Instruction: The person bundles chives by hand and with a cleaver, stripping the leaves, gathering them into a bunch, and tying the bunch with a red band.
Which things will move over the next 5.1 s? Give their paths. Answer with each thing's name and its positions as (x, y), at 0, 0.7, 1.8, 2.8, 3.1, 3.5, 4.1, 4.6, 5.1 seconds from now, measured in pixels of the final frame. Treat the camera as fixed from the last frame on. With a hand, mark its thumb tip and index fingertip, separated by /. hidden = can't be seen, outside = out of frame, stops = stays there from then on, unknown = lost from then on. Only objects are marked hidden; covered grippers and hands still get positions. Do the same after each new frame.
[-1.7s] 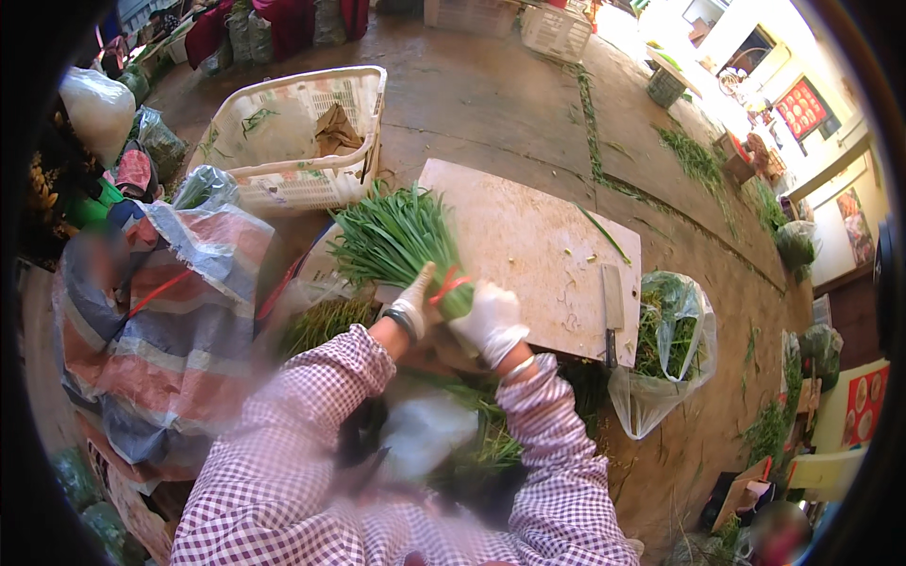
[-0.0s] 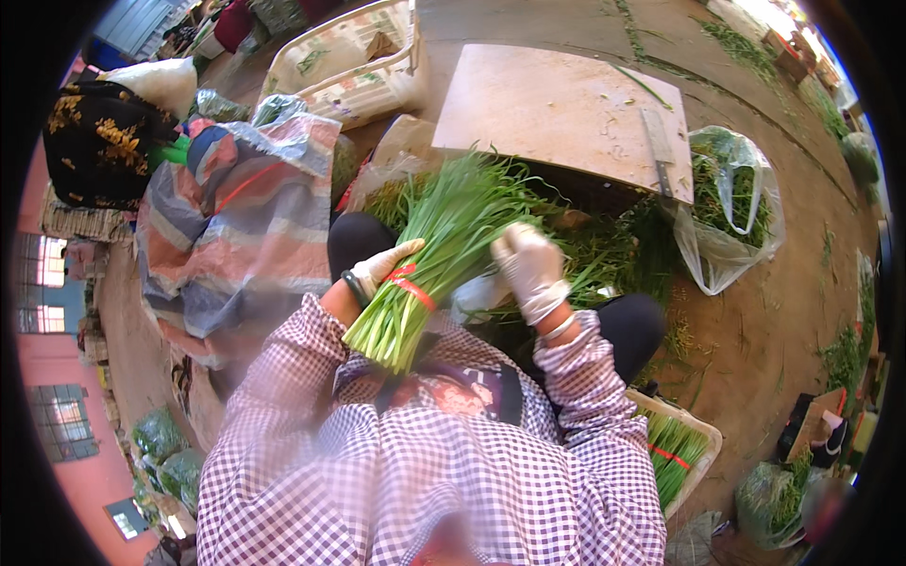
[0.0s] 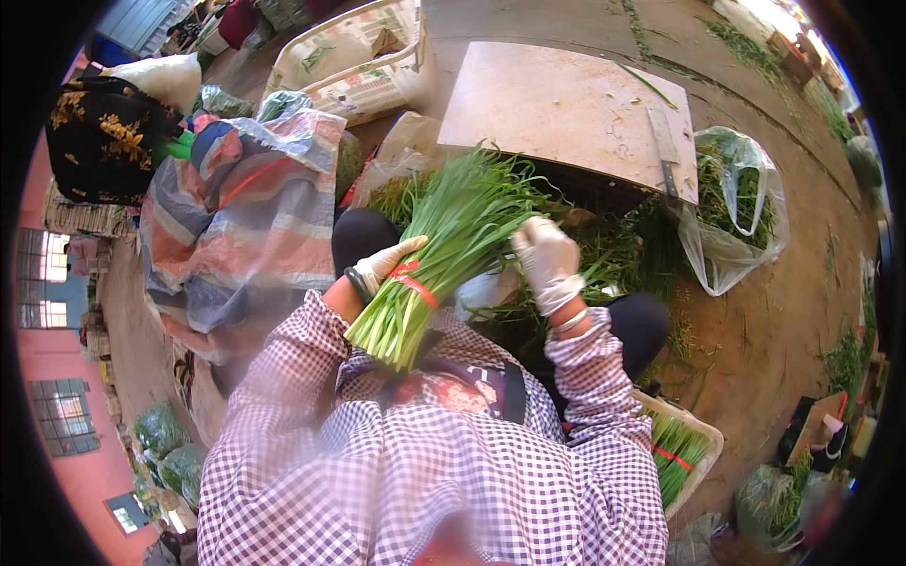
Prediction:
chive bunch tied with red band: (439, 255) (399, 249) (401, 269) stops
left hand: (422, 240)/(440, 255) (354, 294)/(379, 278) (366, 277)/(381, 268) (373, 276)/(383, 271) stops
right hand: (518, 236)/(527, 237) (451, 267)/(440, 260) (547, 240)/(556, 222) (450, 287)/(446, 269) (441, 291)/(433, 275) (441, 291)/(433, 282) (438, 284)/(441, 284) (433, 309)/(432, 280) (438, 314)/(433, 280)

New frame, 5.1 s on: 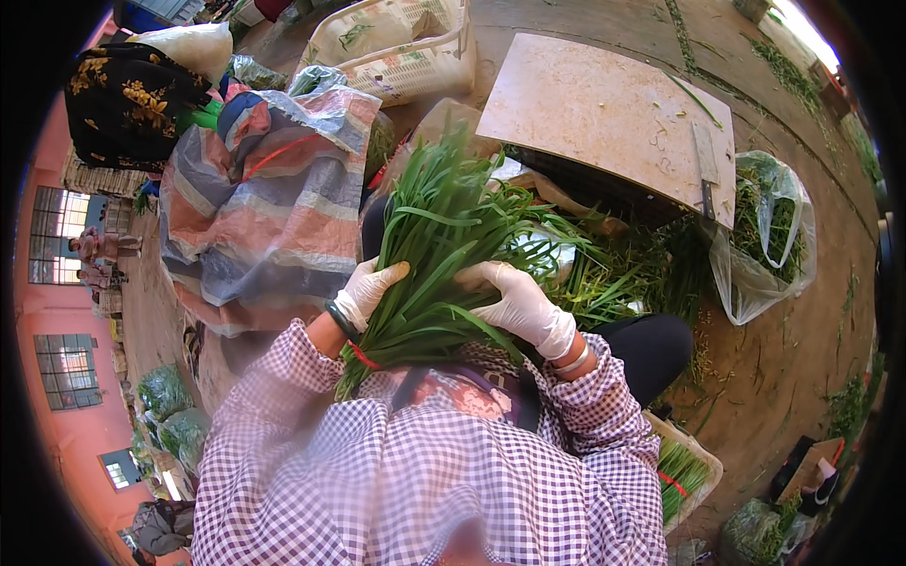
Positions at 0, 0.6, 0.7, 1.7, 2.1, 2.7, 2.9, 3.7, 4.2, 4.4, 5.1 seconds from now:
left hand: (405, 264)/(413, 259) (408, 267)/(416, 260) (405, 265)/(415, 261) (387, 262)/(411, 266) (420, 297)/(422, 261) (405, 277)/(414, 264) (403, 277)/(412, 266) (403, 275)/(412, 271) (393, 267)/(408, 264) (397, 271)/(411, 269) (384, 271)/(408, 266)
right hand: (463, 315)/(462, 279) (462, 307)/(461, 291) (453, 310)/(456, 300) (472, 251)/(471, 234) (452, 258)/(445, 228) (475, 251)/(472, 236) (464, 250)/(459, 230) (457, 259)/(457, 245) (540, 226)/(537, 227) (555, 209)/(564, 208) (542, 183)/(545, 180)

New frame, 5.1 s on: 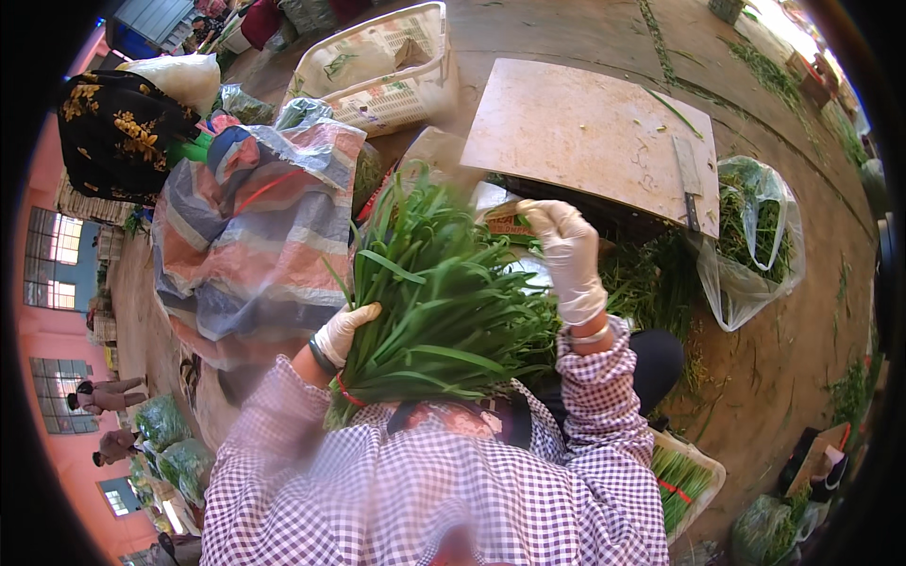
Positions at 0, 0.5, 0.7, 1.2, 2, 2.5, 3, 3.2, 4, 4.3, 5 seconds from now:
chive bunch tied with red band: (428, 308) (413, 313) (401, 313) (393, 310) (393, 307) (372, 301) (451, 325) (447, 328) (424, 317) (425, 318) (421, 310)
left hand: (376, 307)/(399, 300) (361, 312)/(386, 304) (358, 310)/(384, 304) (347, 307)/(380, 309) (349, 307)/(381, 304) (324, 302)/(334, 284) (411, 383)/(412, 359) (405, 350)/(383, 280) (405, 302)/(415, 293) (395, 299)/(404, 291) (390, 291)/(406, 291)
right hand: (525, 215)/(528, 211) (504, 274)/(506, 257) (457, 343)/(431, 309) (453, 356)/(431, 333) (437, 365)/(423, 329) (480, 321)/(473, 290) (496, 288)/(472, 281) (516, 277)/(489, 266) (445, 369)/(429, 334) (450, 382)/(442, 360) (450, 371)/(441, 334)

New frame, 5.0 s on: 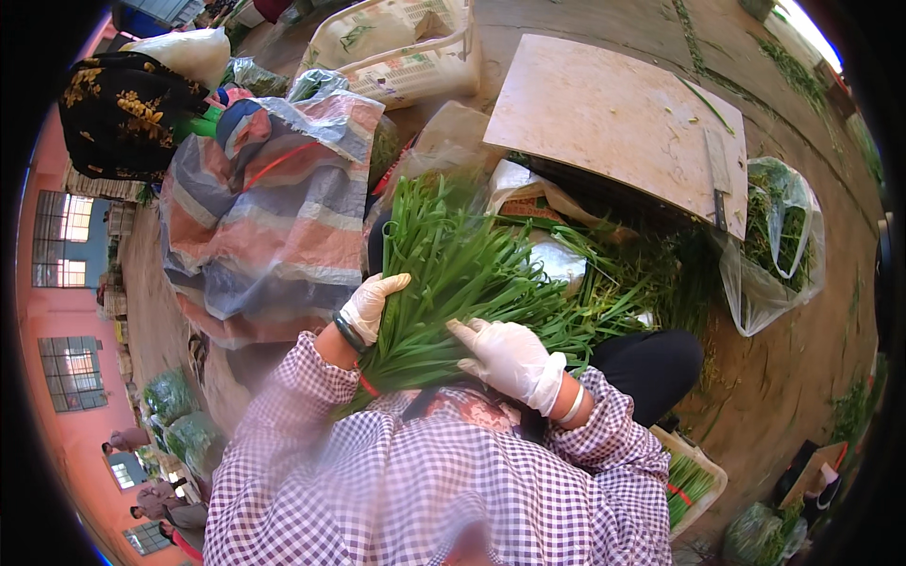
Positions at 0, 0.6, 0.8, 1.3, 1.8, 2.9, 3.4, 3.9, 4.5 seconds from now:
chive bunch tied with red band: (439, 300) (428, 309) (425, 311) (439, 311) (479, 318) (457, 303) (489, 318) (449, 322) (421, 337)
left hand: (406, 275)/(422, 274) (407, 272)/(424, 272) (411, 274)/(426, 274) (415, 278)/(428, 278) (444, 300)/(444, 273) (440, 293)/(450, 277) (448, 297)/(456, 250) (365, 277)/(369, 246) (363, 387)/(367, 360)
right hand: (466, 363)/(459, 323) (457, 279)/(463, 259) (448, 278)/(452, 259) (495, 231)/(498, 228) (587, 242)/(597, 232) (502, 344)/(486, 327) (606, 292)/(605, 283) (462, 365)/(450, 331) (412, 364)/(381, 317)

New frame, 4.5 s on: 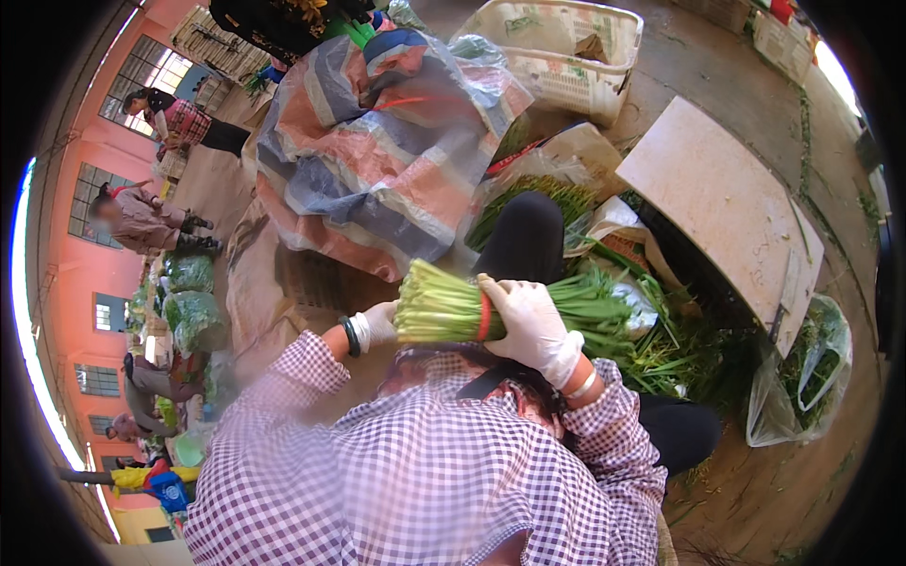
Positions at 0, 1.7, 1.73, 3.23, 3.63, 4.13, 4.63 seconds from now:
chive bunch tied with red band: (512, 311) (657, 336) (658, 334) (665, 162) stops
cleaver with black handle: (787, 294) (787, 294) (787, 294) (777, 246) (727, 217) (741, 232) (742, 226)
left hand: (415, 339)/(429, 315) (656, 341)/(672, 287) (655, 341)/(672, 287) (686, 211)/(709, 193) (682, 204)/(708, 193) (685, 207)/(710, 182) (695, 217)/(706, 190)
right hand: (490, 333)/(486, 277) (662, 276)/(687, 208) (677, 274)/(699, 203) (738, 259)/(756, 258) (705, 255)/(728, 245) (711, 264)/(732, 258) (707, 250)/(728, 244)

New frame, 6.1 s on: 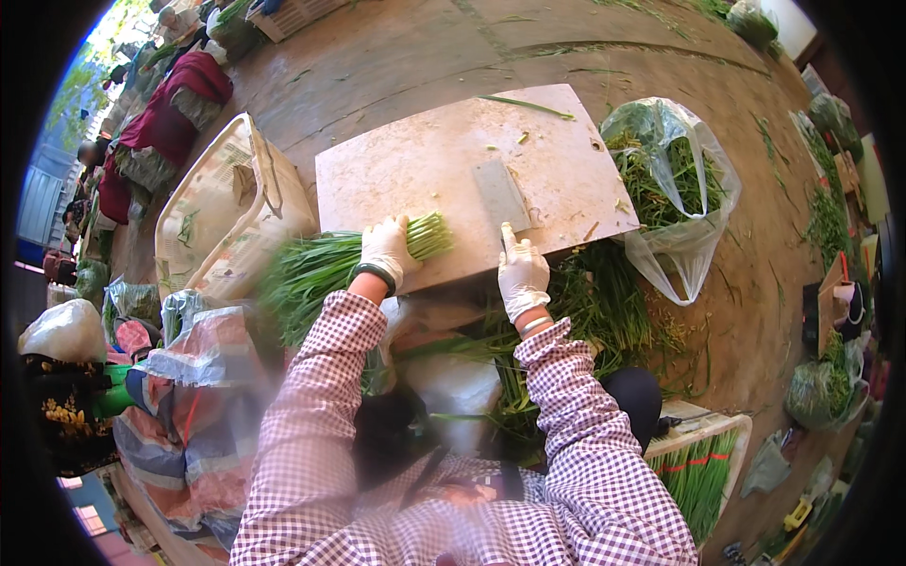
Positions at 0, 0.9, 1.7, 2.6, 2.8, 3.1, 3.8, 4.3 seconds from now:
right hand: (505, 254)/(508, 225) (423, 242)/(437, 233) (435, 239)/(443, 230) (425, 233)/(431, 227) (433, 229)/(438, 224) (447, 211)/(450, 207) (451, 234)/(453, 227) (429, 245)/(444, 237)

